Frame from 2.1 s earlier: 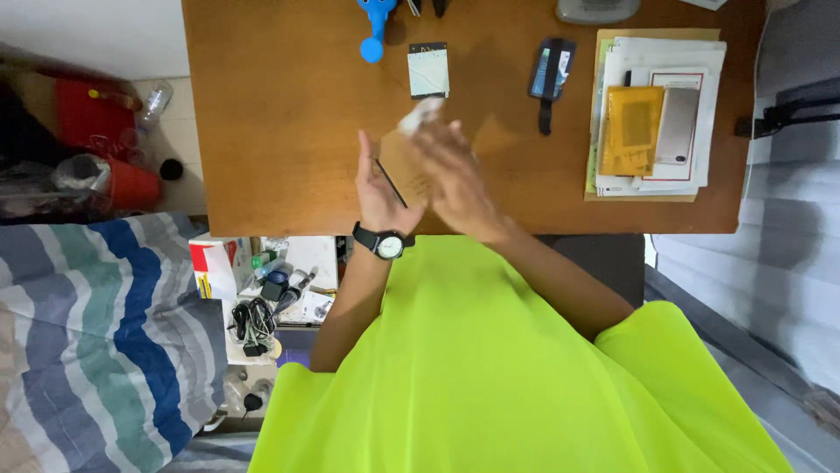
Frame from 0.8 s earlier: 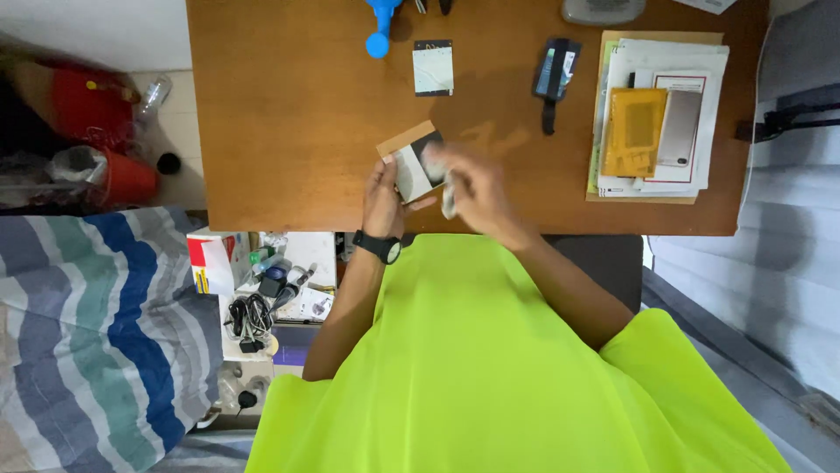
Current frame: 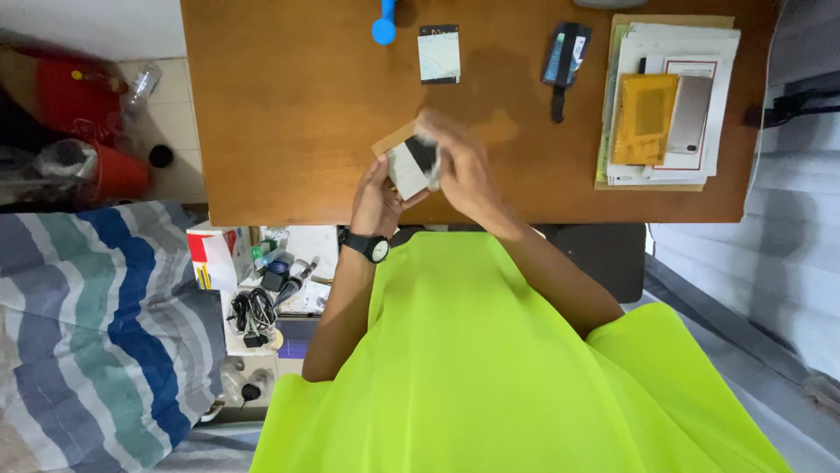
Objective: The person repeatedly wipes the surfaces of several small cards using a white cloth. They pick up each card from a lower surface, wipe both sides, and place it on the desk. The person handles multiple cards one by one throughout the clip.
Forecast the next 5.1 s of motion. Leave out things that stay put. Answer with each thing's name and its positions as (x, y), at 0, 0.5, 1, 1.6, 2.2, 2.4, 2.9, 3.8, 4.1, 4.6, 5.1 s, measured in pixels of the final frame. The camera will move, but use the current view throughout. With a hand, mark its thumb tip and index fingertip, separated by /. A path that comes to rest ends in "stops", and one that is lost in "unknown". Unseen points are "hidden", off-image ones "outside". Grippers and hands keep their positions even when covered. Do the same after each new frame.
white cloth: (430, 147) (388, 161) (426, 154) (446, 172) stops
tan, black and white card: (408, 159) (378, 142) (365, 144) (454, 68) (441, 61) stops
white card with microphone picture: (312, 300) (312, 300) (312, 300) (312, 300) (312, 300) (312, 300) (312, 300) (312, 300) (318, 295) (319, 292) (330, 308)
left hand: (384, 155)/(400, 149) (351, 150)/(364, 147) (335, 140)/(352, 138) (429, 77)/(419, 68) (438, 84)/(422, 62) (439, 79)/(424, 57) (406, 200)/(405, 188) (342, 320)/(330, 311) (341, 308)/(324, 295) (336, 309)/(322, 294) (329, 307)/(327, 297)
right hand: (442, 155)/(421, 122) (377, 188)/(345, 165) (424, 160)/(419, 141) (480, 83)/(482, 73) (467, 74)/(468, 65) (469, 81)/(472, 64) (449, 162)/(442, 153) (355, 312)/(356, 307) (338, 296)/(341, 284) (337, 290)/(340, 289) (346, 307)/(352, 302)

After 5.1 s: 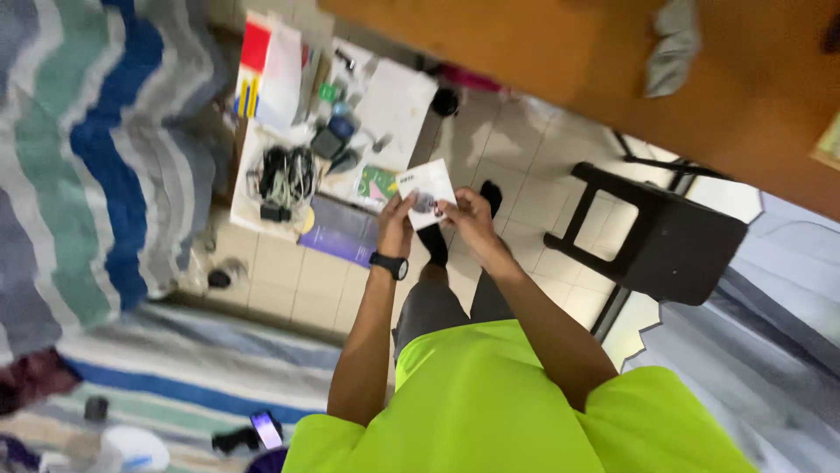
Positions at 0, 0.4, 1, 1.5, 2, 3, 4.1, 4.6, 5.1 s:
white cloth: (672, 47) (672, 47) (699, 66) (684, 32) (753, 12) outside outside (839, 19) outside
white card with microphone picture: (427, 193) (513, 171) (719, 59) (728, 13) outside outside outside outside outside
left hand: (417, 193)/(412, 181) (510, 152)/(509, 153) (727, 5)/(674, 29) outside outside outside outside outside outside
right hand: (440, 201)/(446, 198) (622, 128)/(630, 109) (786, 52)/(776, 44) (763, 73)/(764, 23) outside outside outside outside outside

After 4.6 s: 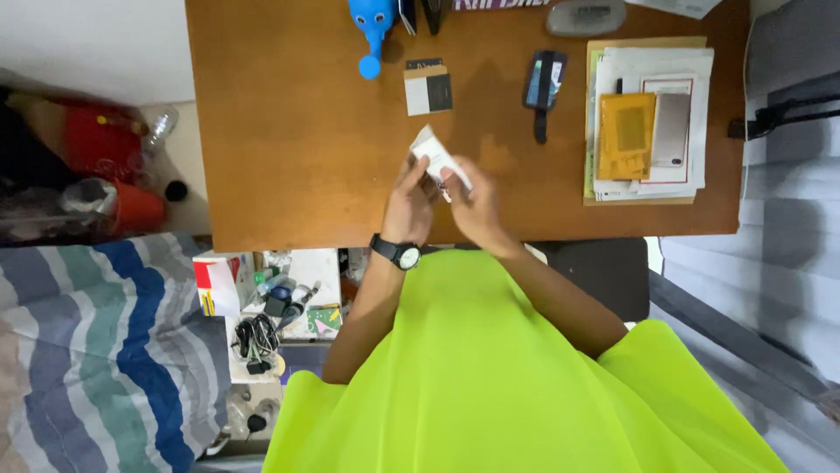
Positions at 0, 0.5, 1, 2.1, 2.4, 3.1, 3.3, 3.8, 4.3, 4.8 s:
white cloth: (448, 188) (413, 150) (413, 184) (434, 198) stops
white card with microphone picture: (438, 159) (436, 173) (375, 178) (422, 95) (421, 92) (430, 95) stops
left hand: (425, 157)/(425, 143) (422, 168)/(425, 161) (355, 167)/(363, 161) (414, 107)/(399, 91) (423, 120)/(404, 98) (397, 213)/(389, 196) (389, 284)/(386, 273) (333, 352)/(330, 343) (323, 320)/(322, 318) (312, 337)/(312, 329)
right hand: (445, 172)/(440, 163) (432, 184)/(416, 166) (433, 211)/(406, 193) (446, 103)/(445, 96) (444, 99)/(441, 89) (425, 164)/(418, 158) (370, 253)/(362, 249) (358, 349)/(355, 345) (336, 321)/(344, 314) (339, 322)/(345, 319)

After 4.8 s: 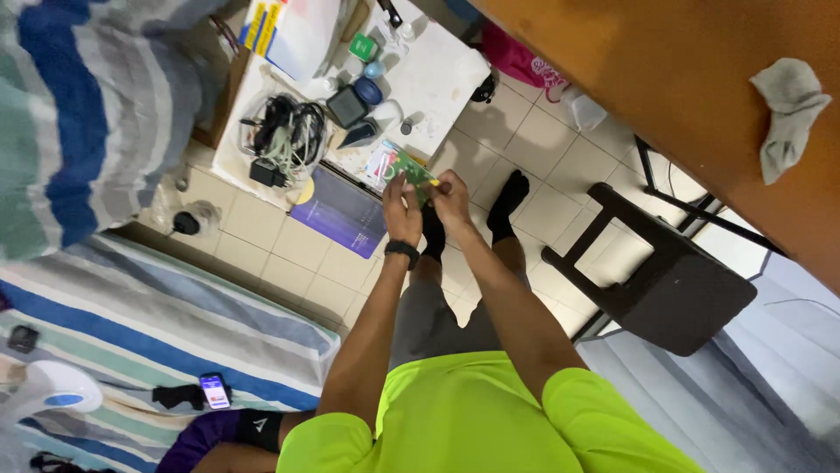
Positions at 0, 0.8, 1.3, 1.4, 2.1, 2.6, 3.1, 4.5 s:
white cloth: (787, 116) (787, 116) outside outside outside outside outside outside
green patterned card: (412, 177) (663, 214) outside outside outside outside outside outside
left hand: (408, 186)/(404, 173) (699, 183)/(686, 152) outside outside outside outside outside outside
right hand: (423, 183)/(431, 183) (829, 179)/(838, 168) outside outside outside outside outside outside

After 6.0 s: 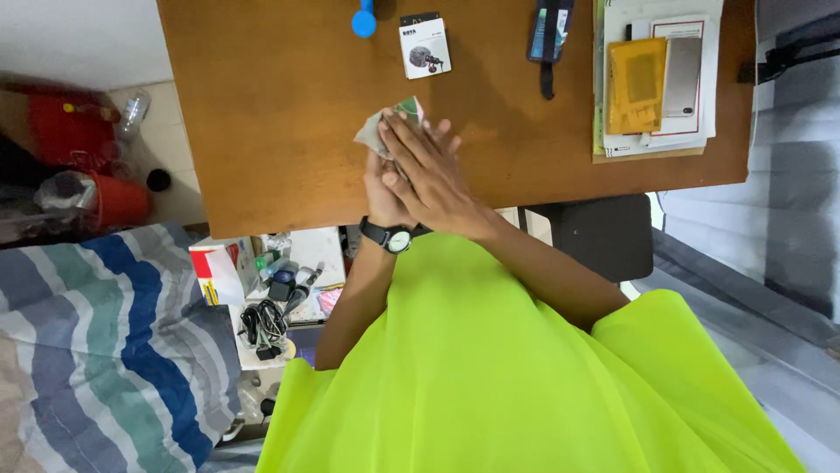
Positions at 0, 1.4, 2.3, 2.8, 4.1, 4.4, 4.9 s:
white cloth: (377, 134) (411, 159) stops
green patterned card: (407, 116) (449, 83) (424, 43) (426, 58) stops
left hand: (382, 131)/(417, 104) (438, 97)/(432, 79) (431, 73)/(410, 50) (426, 394)/(462, 360) (346, 307)/(338, 299) (336, 312)/(326, 305) (333, 288)/(330, 273)
right hand: (408, 141)/(410, 103) (469, 96)/(464, 96) (447, 64)/(451, 63) (417, 221)/(413, 219) (348, 299)/(353, 299) (347, 303)/(353, 304) (371, 293)/(372, 296)

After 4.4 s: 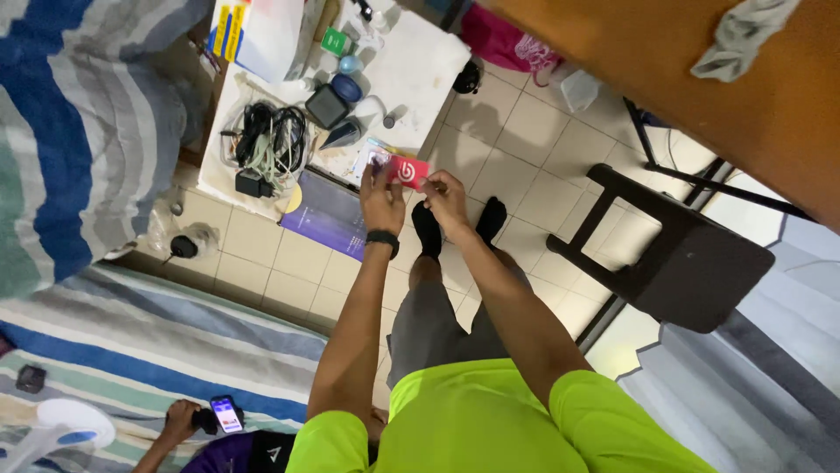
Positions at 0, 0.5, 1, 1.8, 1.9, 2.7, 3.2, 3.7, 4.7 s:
white cloth: (742, 39) (742, 39) (790, 36) outside outside outside outside outside outside
red card with white logo: (408, 171) (568, 162) (708, 90) outside outside outside outside outside hidden
left hand: (395, 181)/(389, 163) (549, 136)/(540, 108) (672, 40)/(691, 40) outside outside outside outside outside outside
right hand: (419, 178)/(424, 183) (582, 186)/(570, 191) (809, 33)/(835, 2) outside outside outside outside outside outside

